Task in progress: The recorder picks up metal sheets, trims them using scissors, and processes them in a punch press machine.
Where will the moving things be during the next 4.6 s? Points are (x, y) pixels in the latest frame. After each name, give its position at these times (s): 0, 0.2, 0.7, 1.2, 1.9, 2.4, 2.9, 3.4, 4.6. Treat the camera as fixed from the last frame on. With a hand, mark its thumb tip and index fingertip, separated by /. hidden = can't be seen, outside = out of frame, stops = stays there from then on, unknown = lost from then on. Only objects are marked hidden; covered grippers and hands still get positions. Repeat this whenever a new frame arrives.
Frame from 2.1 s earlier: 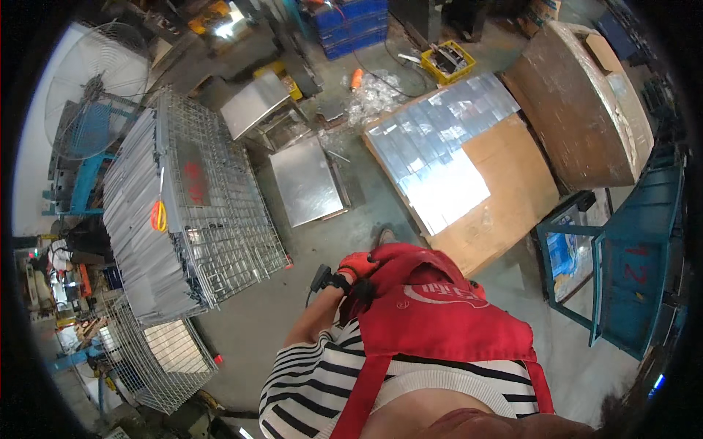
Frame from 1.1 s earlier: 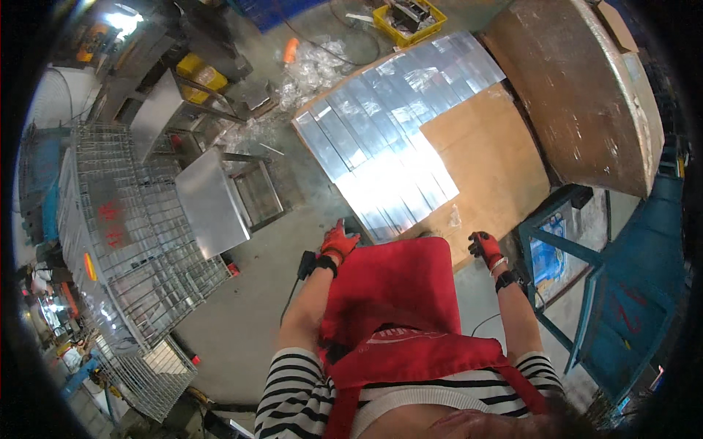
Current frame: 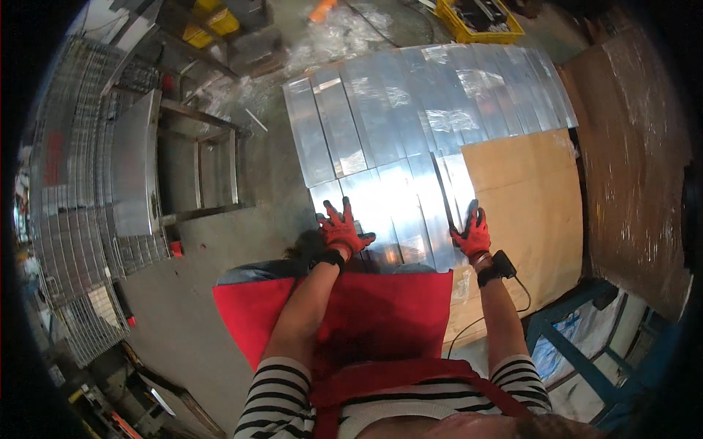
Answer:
wrapped bundle of metal strips: (460, 206) (465, 203) (468, 197) (316, 105) (308, 114) stops
wrapped bundle of metal strips: (434, 212) (434, 212) (434, 212) (434, 210) (433, 207) (434, 208) (453, 229) (402, 152) (346, 101)
left hand: (373, 240)/(344, 200) (376, 238)/(348, 199) (371, 228)/(341, 198) (368, 256)/(341, 223) (366, 246)/(352, 212) (369, 248)/(357, 216) (355, 251)/(342, 222) (354, 254)/(342, 224) (363, 250)/(354, 219)
right hand: (452, 234)/(477, 204) (459, 234)/(487, 198) (475, 220)/(499, 179) (311, 129)/(336, 88) (425, 239)/(444, 215) (429, 238)/(453, 205) (457, 249)/(480, 213) (413, 165)/(435, 123) (427, 236)/(445, 209)

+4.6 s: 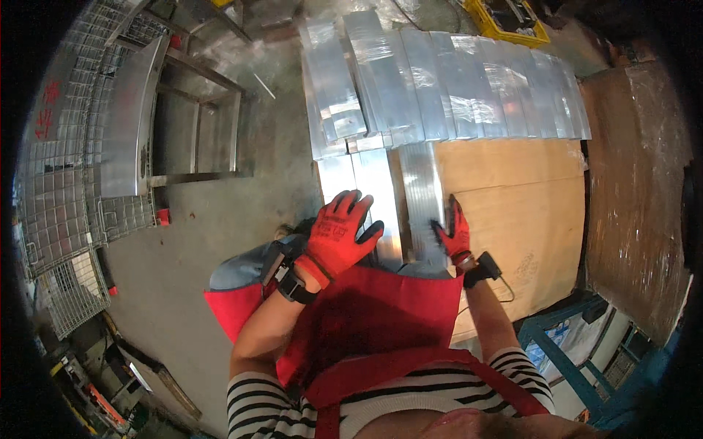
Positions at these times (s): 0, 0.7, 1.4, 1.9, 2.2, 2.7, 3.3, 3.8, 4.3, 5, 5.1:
wrapped bundle of metal strips: (423, 206) (419, 204) (455, 187) (373, 57) (370, 65) stops
wrapped bundle of metal strips: (378, 202) (378, 202) (378, 202) (378, 202) (378, 202) (382, 206) (382, 205) (384, 209) (393, 232) (401, 349) (392, 348)
left hand: (376, 232)/(370, 197) (378, 243)/(372, 212) (382, 246)/(376, 215) (369, 252)/(358, 217) (359, 238)/(345, 203) (358, 230)/(346, 197) (361, 246)/(340, 216) (359, 259)/(340, 227) (332, 283)/(323, 253) (171, 298)/(178, 297) (171, 301)/(178, 299)
right hand: (435, 226)/(456, 200) (423, 220)/(447, 190) (459, 217)/(489, 177) (352, 80)/(395, 45) (396, 126)/(428, 94) (379, 250)/(394, 212) (380, 250)/(385, 221) (381, 258)/(395, 221) (396, 277)/(423, 222) (409, 350)/(459, 306) (401, 343)/(448, 301)

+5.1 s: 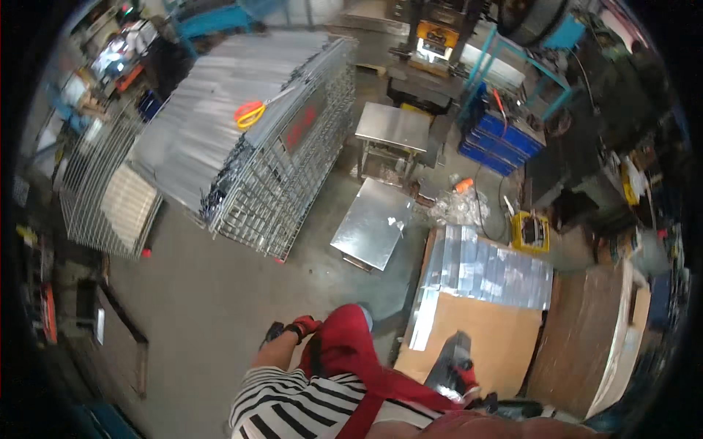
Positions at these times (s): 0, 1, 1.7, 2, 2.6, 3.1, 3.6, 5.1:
wrapped bundle of metal strips: (450, 364) (412, 122) (406, 124) stops
left hand: (322, 322)/(312, 322) (341, 335)/(341, 338) (364, 303)/(361, 308) (355, 310)/(355, 310) (391, 234)/(384, 238) (358, 189)/(351, 191) (364, 169)/(358, 168) (382, 130)/(377, 116)
right hand: (450, 367)/(465, 358) (405, 144)/(420, 130) (492, 248)/(487, 248) (483, 240)/(478, 240) (477, 227)/(471, 229) (449, 217)/(442, 221) (450, 212)/(443, 216) (503, 117)/(513, 112)

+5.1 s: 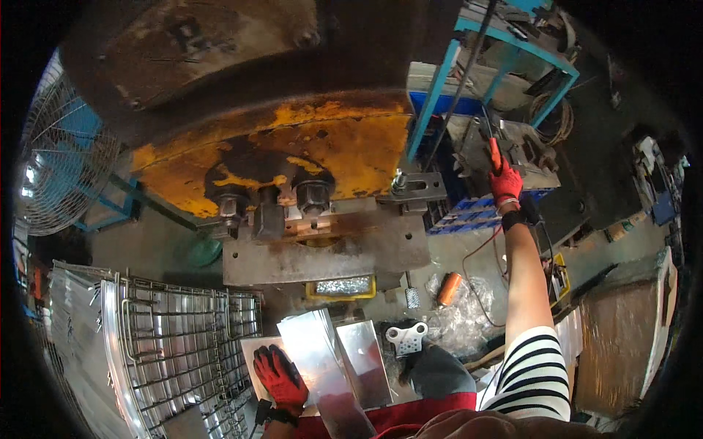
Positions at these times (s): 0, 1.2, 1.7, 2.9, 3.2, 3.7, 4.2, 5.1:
wrapped bundle of metal strips: (324, 379) (329, 387) (319, 387) (302, 421) (303, 424) (303, 421) (303, 417) (333, 397)
orange-handled corded heating tool: (494, 150) outside outside outside outside outside outside outside
left hand: (294, 373)/(272, 352) (376, 401)/(322, 378) (347, 414)/(296, 379) (304, 415)/(328, 403) (303, 416)/(329, 407) (303, 417)/(330, 404) (306, 416)/(331, 403) (356, 429)/(311, 407)
right hand: (489, 177)/(504, 159) outside/(473, 434) (449, 423)/(463, 405) outside outside outside outside outside/(418, 434)

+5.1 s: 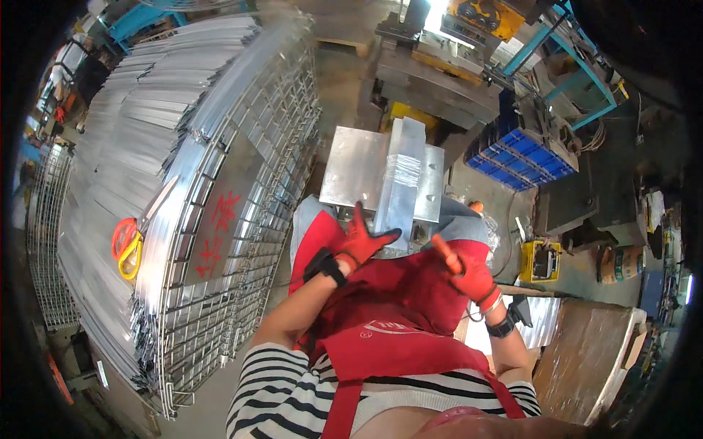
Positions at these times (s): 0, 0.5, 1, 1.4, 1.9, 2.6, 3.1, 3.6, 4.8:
wrapped bundle of metal strips: (402, 181) (400, 184) (403, 182) (407, 176) (400, 164) (354, 136) (376, 140) (379, 147) (407, 171)
orange-handled corded heating tool: (443, 248) (428, 274) (469, 198) (449, 206) (462, 263) (432, 222) (449, 227) (459, 225) (459, 112)
left hand: (394, 243)/(365, 202) (382, 233)/(353, 197) (380, 236)/(356, 193) (390, 232)/(377, 182) (392, 183)/(400, 181) (333, 120)/(368, 128) (357, 125)/(390, 138) (376, 144)/(402, 157) (407, 233)/(380, 183)
right hand: (444, 268)/(454, 253) (436, 296)/(445, 278) (464, 221)/(473, 216) (458, 224)/(466, 217) (453, 297)/(461, 282) (435, 242)/(446, 240) (452, 254)/(460, 239) (446, 265)/(453, 249) (460, 131)/(471, 134)

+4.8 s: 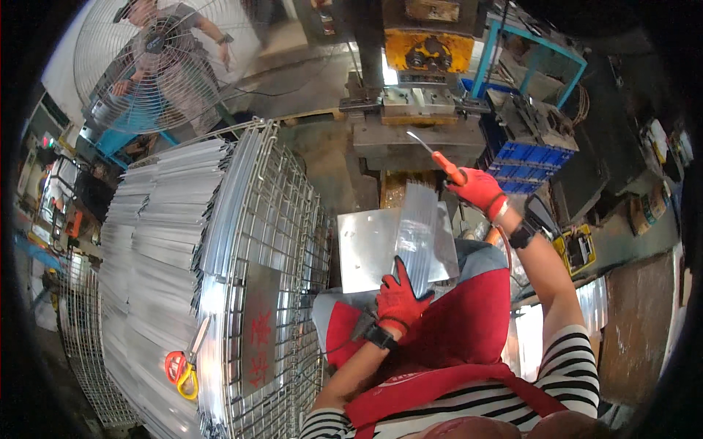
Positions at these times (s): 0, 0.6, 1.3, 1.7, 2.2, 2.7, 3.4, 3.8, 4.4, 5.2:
wrapped bundle of metal strips: (413, 241) (426, 239) (418, 237) (432, 237) (426, 238) (420, 236) (390, 230) (390, 227) (409, 241) (407, 247)
orange-handled corded heating tool: (444, 164) (437, 124) (446, 117) (438, 119) (465, 243) (492, 239) (491, 276) (473, 306) (511, 207) (512, 118)
left hand: (430, 298)/(392, 261) (431, 296)/(400, 261) (428, 298)/(397, 259) (432, 293)/(403, 256) (426, 293)/(395, 259) (426, 303)/(397, 259) (387, 265)/(394, 257) (382, 258)/(393, 251) (421, 309)/(387, 269) (370, 232)/(336, 244)
right hand: (451, 183)/(463, 179) (444, 141)/(432, 115) (444, 141)/(455, 134) (441, 138)/(447, 128) (480, 259)/(456, 241) (495, 267)/(501, 252) (500, 308)/(500, 293) (491, 328)/(485, 304) (510, 231)/(516, 217) (510, 128)/(528, 120)

